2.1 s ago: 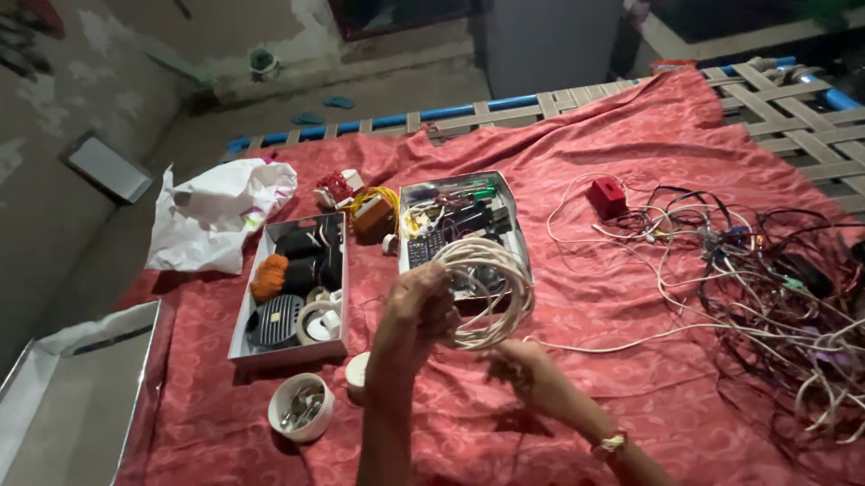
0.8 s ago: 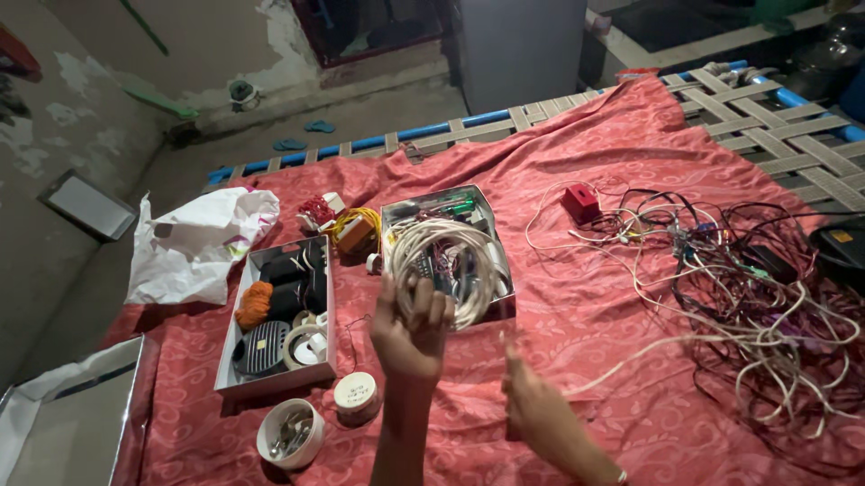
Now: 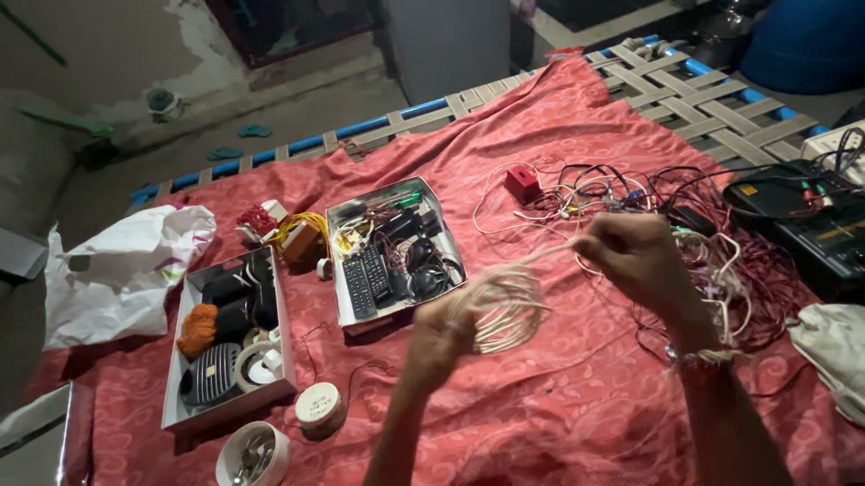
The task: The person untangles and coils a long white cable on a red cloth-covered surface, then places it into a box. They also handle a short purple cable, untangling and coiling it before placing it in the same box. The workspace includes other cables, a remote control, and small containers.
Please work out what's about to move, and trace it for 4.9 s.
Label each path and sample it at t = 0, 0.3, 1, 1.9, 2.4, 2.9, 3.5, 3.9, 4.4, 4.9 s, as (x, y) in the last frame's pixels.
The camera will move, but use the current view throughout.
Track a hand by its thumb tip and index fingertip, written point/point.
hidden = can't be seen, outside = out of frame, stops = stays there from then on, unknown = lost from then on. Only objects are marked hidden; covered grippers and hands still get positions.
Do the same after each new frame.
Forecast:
long white cable: (500, 305) (444, 290) (332, 290) (400, 411) (391, 406) (389, 414) (386, 417) (389, 424) (384, 423) (399, 416)
left hand: (471, 307)/(485, 317) (367, 287)/(386, 320) (246, 284)/(275, 311) (352, 389)/(366, 405) (455, 380)/(438, 350) (461, 332)/(469, 331) (452, 334)/(459, 342) (449, 333)/(453, 340) (443, 331)/(448, 333) (523, 359)/(519, 350)
right hand: (573, 250)/(586, 255) (559, 305)/(559, 310) (608, 317)/(630, 293) (623, 291)/(620, 283) (598, 303)/(594, 299) (693, 268)/(702, 275) (650, 298)/(656, 282) (544, 330)/(542, 332) (624, 317)/(619, 318) (561, 341)/(568, 320)

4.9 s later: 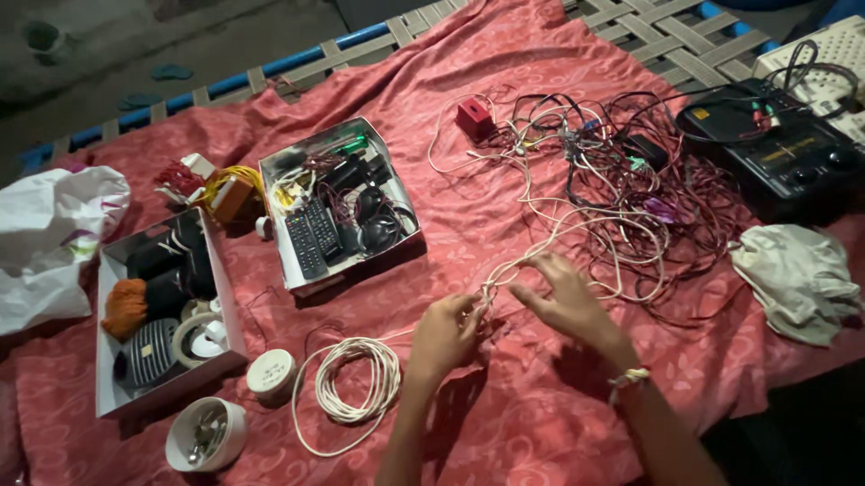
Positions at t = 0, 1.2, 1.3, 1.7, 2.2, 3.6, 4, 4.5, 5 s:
long white cable: (357, 379) (338, 390) (355, 385) (367, 384) (364, 382) (366, 384) (358, 385) stops
left hand: (481, 309)/(477, 300) (339, 277)/(337, 267) (316, 283)/(314, 277) (356, 270)/(356, 268) (343, 255)/(353, 247) (342, 281)/(348, 272) (478, 336)/(475, 334) (440, 464)/(449, 453) (387, 481)/(379, 419)
right hand: (518, 287)/(525, 265) (516, 280)/(537, 287) (591, 224)/(608, 237) (640, 183)/(654, 196) (464, 283)/(471, 287) (483, 296)/(477, 272) (491, 272)/(483, 261) (510, 244)/(506, 237) (521, 247)/(502, 221)

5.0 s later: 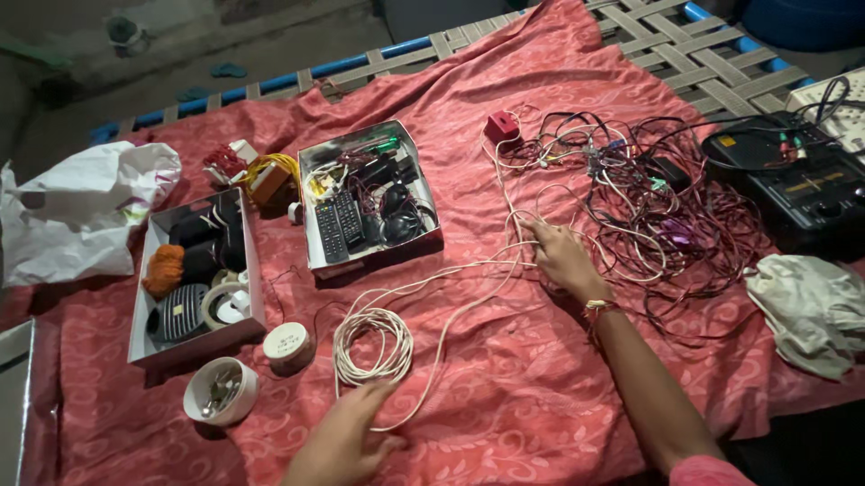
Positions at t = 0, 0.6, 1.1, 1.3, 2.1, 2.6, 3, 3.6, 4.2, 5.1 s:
long white cable: (373, 347) (371, 346) (376, 346) (377, 344) (388, 345) (388, 345) (391, 338) (393, 331) (372, 338) (390, 323)
left hand: (389, 442)/(388, 385) (514, 271)/(501, 266) (502, 266)/(497, 265) (499, 261)/(495, 265) (470, 231)/(461, 232) (470, 243)/(463, 237) (472, 279)/(481, 273) (440, 253)/(444, 249) (149, 260)/(180, 252) unknown
right hand: (540, 247)/(524, 221) (544, 224)/(545, 213) (589, 193)/(594, 193) (614, 191)/(616, 197) (531, 224)/(528, 214) (494, 255)/(494, 251) (510, 245)/(495, 215) (519, 239)/(513, 238) (618, 204)/(602, 212) (664, 215)/(660, 213)

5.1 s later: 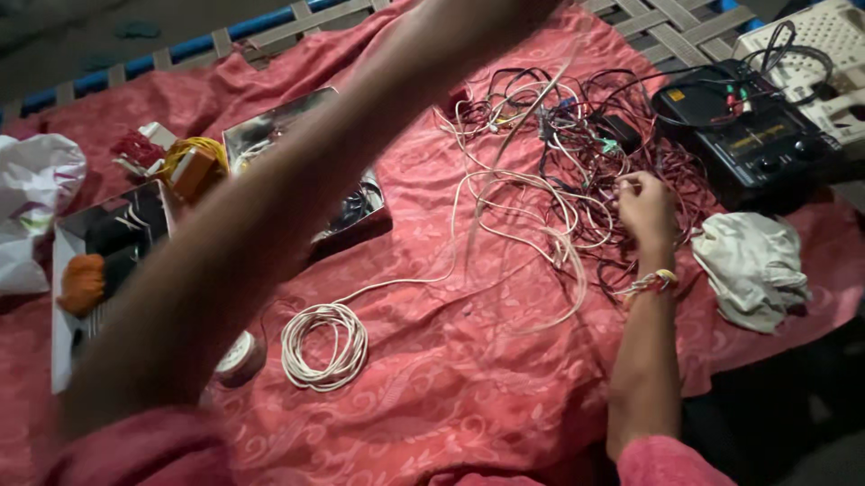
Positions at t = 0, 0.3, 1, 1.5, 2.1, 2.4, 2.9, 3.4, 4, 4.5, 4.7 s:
long white cable: (320, 344) (324, 341) (336, 329) (345, 325) (344, 289) (331, 336) (247, 298) (373, 350) (272, 308) (406, 365) (384, 358)
right hand: (623, 186)/(619, 183) (612, 184)/(609, 178) (378, 300)/(379, 285) (356, 298)/(354, 289) (416, 258)/(420, 264) (491, 191)/(485, 203) (445, 395)/(418, 361) (383, 342)/(405, 326) (408, 384)/(409, 370) (410, 367)/(424, 337) (429, 273)/(444, 272)

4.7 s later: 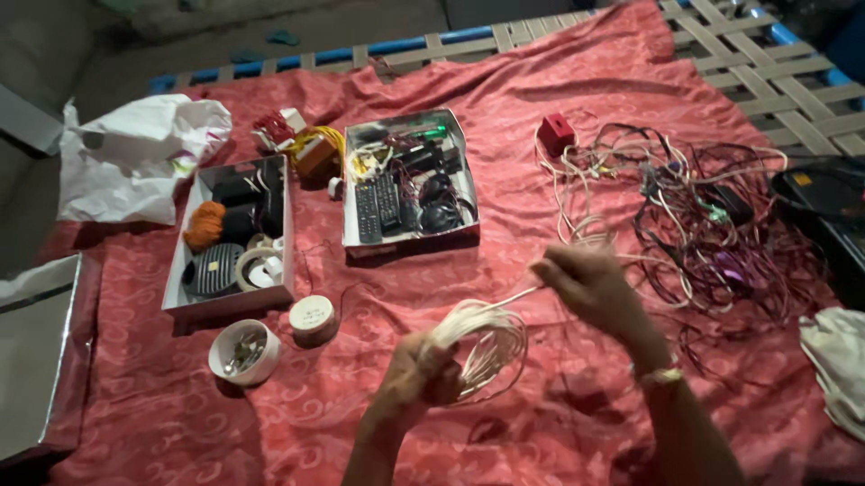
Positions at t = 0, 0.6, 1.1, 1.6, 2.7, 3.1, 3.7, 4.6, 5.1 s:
long white cable: (478, 348) (412, 288) (383, 225) (502, 324) (439, 303) (466, 295) (521, 343) (415, 278) (458, 360)
left hand: (429, 340)/(448, 362) (334, 278)/(367, 275) (371, 257)/(361, 259) (491, 324)/(531, 315) (382, 295)/(395, 319) (485, 323)/(481, 301) (537, 375)/(544, 357) (422, 295)/(435, 299) (460, 391)/(454, 346)
right hand: (530, 280)/(542, 283) (518, 318)/(515, 311) (464, 386)/(462, 371) (519, 323)/(515, 302) (515, 379)/(510, 362) (509, 429)/(485, 401) (531, 368)/(542, 344) (494, 413)/(469, 373) (597, 394)/(622, 386)

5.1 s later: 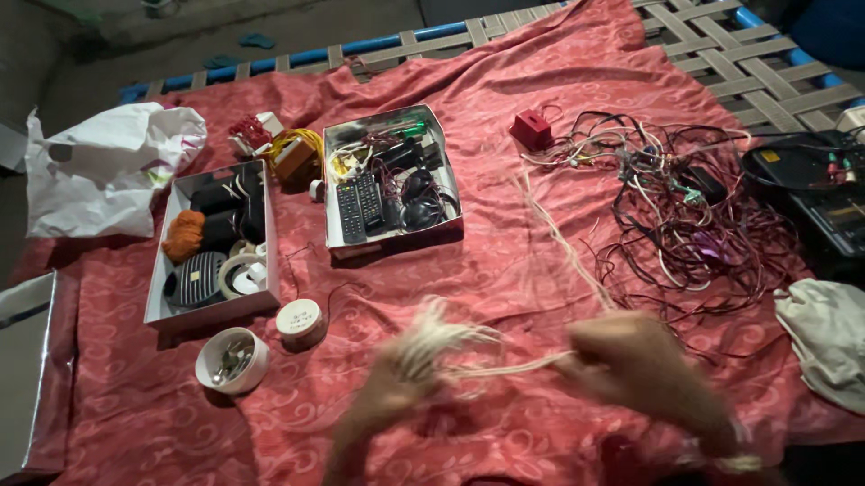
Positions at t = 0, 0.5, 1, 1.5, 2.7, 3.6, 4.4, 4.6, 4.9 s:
long white cable: (439, 344) (440, 373) (383, 288) (412, 272) (452, 311) (407, 285) (403, 246) (380, 241) (445, 270)
left hand: (442, 375)/(434, 331) (419, 379)/(418, 374) (293, 295)/(329, 311) (424, 293)/(437, 295) (464, 344)/(469, 319) (436, 315)/(436, 293) (368, 257)/(384, 250) (395, 254)/(399, 240) (474, 295)/(469, 277)
right hand: (576, 368)/(599, 358) (671, 322)/(688, 331) (616, 245)/(620, 246) (477, 421)/(451, 405) (480, 324)/(490, 308) (464, 409)/(448, 387) (452, 355)/(451, 339) (454, 378)/(451, 363) (479, 256)/(497, 246)

